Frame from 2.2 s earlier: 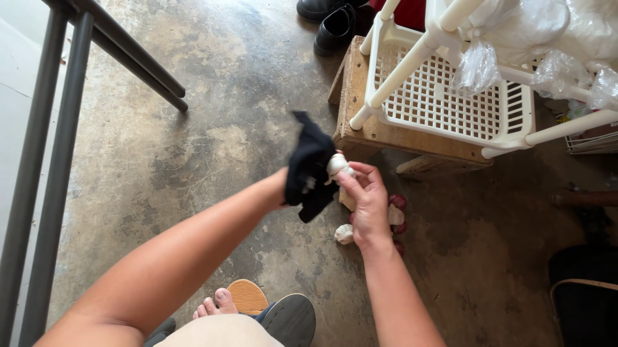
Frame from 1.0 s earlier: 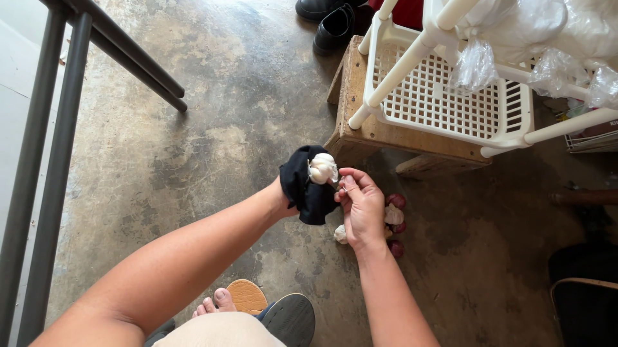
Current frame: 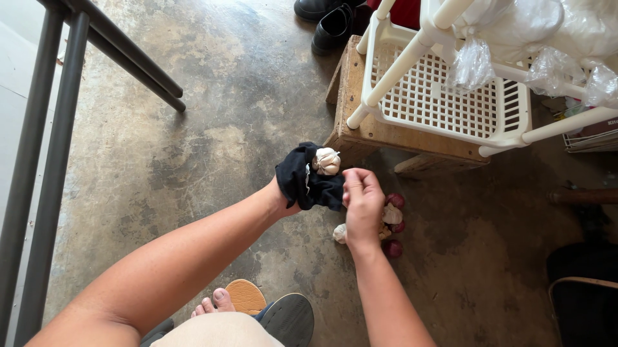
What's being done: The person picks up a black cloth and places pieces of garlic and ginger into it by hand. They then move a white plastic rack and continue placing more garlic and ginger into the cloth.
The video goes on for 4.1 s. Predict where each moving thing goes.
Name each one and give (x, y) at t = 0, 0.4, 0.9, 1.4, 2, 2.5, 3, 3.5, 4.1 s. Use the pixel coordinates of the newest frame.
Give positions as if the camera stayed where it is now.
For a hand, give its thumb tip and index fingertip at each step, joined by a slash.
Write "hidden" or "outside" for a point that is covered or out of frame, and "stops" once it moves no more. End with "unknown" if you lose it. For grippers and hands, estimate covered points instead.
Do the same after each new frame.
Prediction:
black cloth: (305, 180) (301, 177) (312, 177) (333, 163) (328, 151) (314, 163) (305, 171) (307, 177) (322, 175)
large segmented garlic bulb: (326, 161) (327, 161) (332, 174) (371, 155) (403, 93) (411, 91) stops
round white garlic bulb: hidden (367, 194) (367, 194) (367, 194) (367, 194) (367, 194) (362, 190) (357, 181) (329, 179)
left hand: (322, 151)/(330, 160) (324, 160)/(328, 160) (338, 181)/(330, 173) (344, 139)/(352, 137) (322, 120)/(351, 135) (306, 136)/(331, 153) (307, 150)/(323, 162) (312, 161)/(322, 173) (326, 156)/(336, 165)
right hand: (350, 171)/(344, 173) (330, 173)/(326, 182) (339, 169)/(333, 170) (386, 160)/(369, 155) (410, 80)/(407, 83) (432, 131)/(428, 139) (358, 194)/(364, 186) (360, 179)/(360, 180) (340, 177)/(326, 183)

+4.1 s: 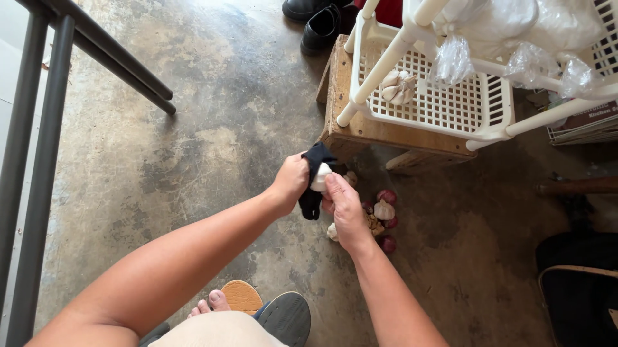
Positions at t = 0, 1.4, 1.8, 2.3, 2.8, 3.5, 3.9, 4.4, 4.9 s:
black cloth: (315, 173) (308, 160) (336, 173) (341, 162) (330, 161) (359, 163) (319, 159) (320, 169) (318, 169)
round white garlic bulb: (322, 176) (335, 163) (337, 164) (341, 167) (345, 169) (344, 177) (394, 143) (421, 94) (420, 92)
left hand: (318, 154)/(328, 163) (306, 137)/(328, 153) (327, 155)/(328, 163) (341, 173)/(336, 143) (325, 137)/(333, 149) (350, 158)/(348, 157) (317, 113)/(324, 126) (324, 133)/(330, 146) (320, 133)/(325, 145)
right hand: (332, 175)/(319, 181) (349, 165)/(335, 173) (339, 174)/(333, 176) (346, 168)/(334, 175) (362, 161)/(342, 173) (323, 181)/(333, 164) (381, 151)/(389, 137) (412, 102)/(415, 99) (415, 106)/(420, 87)

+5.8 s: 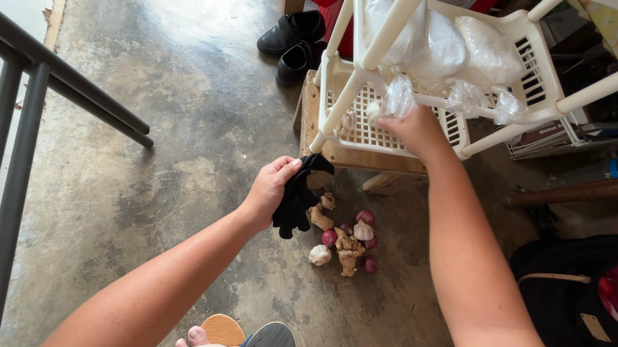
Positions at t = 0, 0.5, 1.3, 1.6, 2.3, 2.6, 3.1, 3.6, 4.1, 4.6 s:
black cloth: (296, 197) (295, 200) (291, 236) (304, 218) (316, 199) (298, 191) (300, 203) (299, 214) (306, 196) (297, 210)
round white garlic bulb: (376, 111) (340, 91) stops
pinkish white garlic bulb: (363, 230) (363, 230) (363, 230) (363, 227) (327, 211) (302, 199) (301, 209) (312, 203) (310, 201) (308, 198)
left hand: (297, 160)/(303, 171) (295, 163)/(301, 175) (279, 215)/(301, 221) (305, 207)/(323, 208) (318, 194)/(322, 184) (288, 171)/(295, 179) (310, 190)/(313, 193) (307, 185)/(317, 193) (316, 199)/(323, 212) (297, 172)/(305, 185)
right hand: (376, 123)/(386, 114) (348, 96)/(345, 80) (374, 207)/(374, 209) (357, 224)/(370, 226) (329, 196)/(316, 193) (302, 204)/(302, 206) (299, 217)/(305, 205) (307, 214)/(314, 194) (311, 217)/(317, 200) (309, 207)/(315, 196)

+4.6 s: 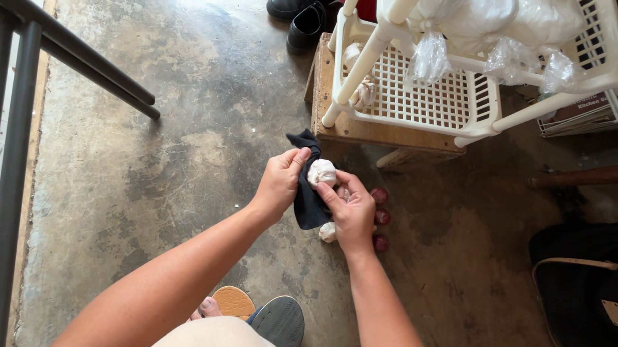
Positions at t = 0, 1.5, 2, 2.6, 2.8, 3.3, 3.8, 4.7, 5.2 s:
black cloth: (307, 188) (311, 168) (334, 169) (290, 137) (300, 148) (314, 171) (329, 181) (300, 185) (298, 200)
pinkish white garlic bulb: (322, 173) (327, 179) (361, 146) (405, 103) (403, 73) (378, 67) (357, 54) (360, 48) (363, 41)
long-stemmed garlic bulb: (328, 231) (328, 231) (328, 231) (328, 231) (328, 231) (328, 231) (328, 231) (328, 231) (323, 218)
left hand: (309, 148)/(316, 163) (309, 152)/(315, 145) (318, 168)/(328, 157) (262, 102)/(271, 104) (279, 112)/(291, 116) (311, 146)/(312, 147) (331, 160)/(331, 157) (259, 143)/(306, 151) (279, 204)/(310, 177)
right hand: (320, 185)/(326, 174) (342, 176)/(330, 181) (338, 186)/(331, 196) (412, 106)/(410, 106) (395, 70)/(408, 55) (374, 73)/(395, 42) (393, 37)/(382, 27) (342, 199)/(340, 195) (319, 222)/(323, 214)

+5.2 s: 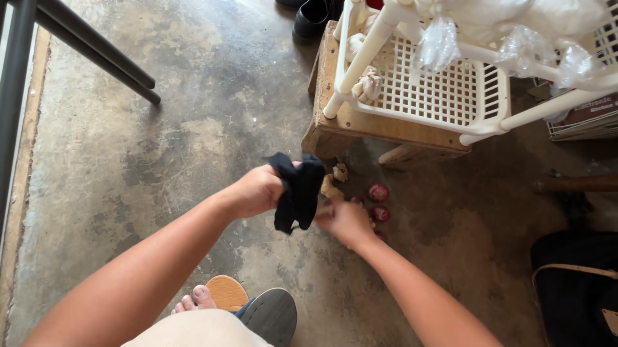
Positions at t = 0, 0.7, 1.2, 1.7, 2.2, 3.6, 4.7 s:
black cloth: (298, 191) (319, 172) (326, 172) (312, 166) (329, 184) (330, 164) (319, 159)
long-stemmed garlic bulb: (324, 211) hidden hidden (334, 172) hidden hidden (388, 94)
left hand: (280, 193)/(312, 168) (308, 155)/(313, 161) (323, 169)/(327, 163) (318, 147)/(341, 162) (328, 170)/(325, 152) (331, 159)/(312, 156) (315, 145)/(322, 149)
right hand: (320, 215)/(324, 207) (330, 184)/(325, 187) (345, 164)/(330, 175) (325, 180)/(337, 166) (326, 180)/(336, 161) (311, 188)/(319, 173) (389, 105)/(395, 78)

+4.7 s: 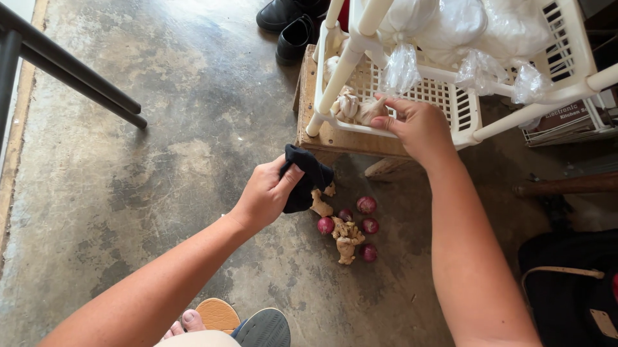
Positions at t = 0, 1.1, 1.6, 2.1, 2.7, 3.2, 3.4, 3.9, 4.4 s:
black cloth: (306, 177) (287, 190) (300, 190) (302, 206) (283, 190) (284, 184) (270, 175) (301, 188) (302, 181)
ginger piece: hidden (318, 197) hidden hidden (309, 200) (294, 193) (287, 190) hidden hidden
left hand: (301, 165)/(309, 167) (287, 185)/(301, 180) (300, 179)/(307, 171) (309, 193)/(310, 173) (300, 163)/(309, 183) (291, 164)/(294, 175) (273, 149)/(278, 156) (300, 166)/(299, 162) (316, 184)/(299, 151)
right hand: (372, 122)/(377, 97) (328, 190)/(322, 201) (307, 192)/(298, 199) (315, 193)/(312, 207) (327, 180)/(323, 187) (304, 193)/(307, 192) (280, 202)/(287, 193) (302, 192)/(308, 181) (314, 185)/(305, 194)

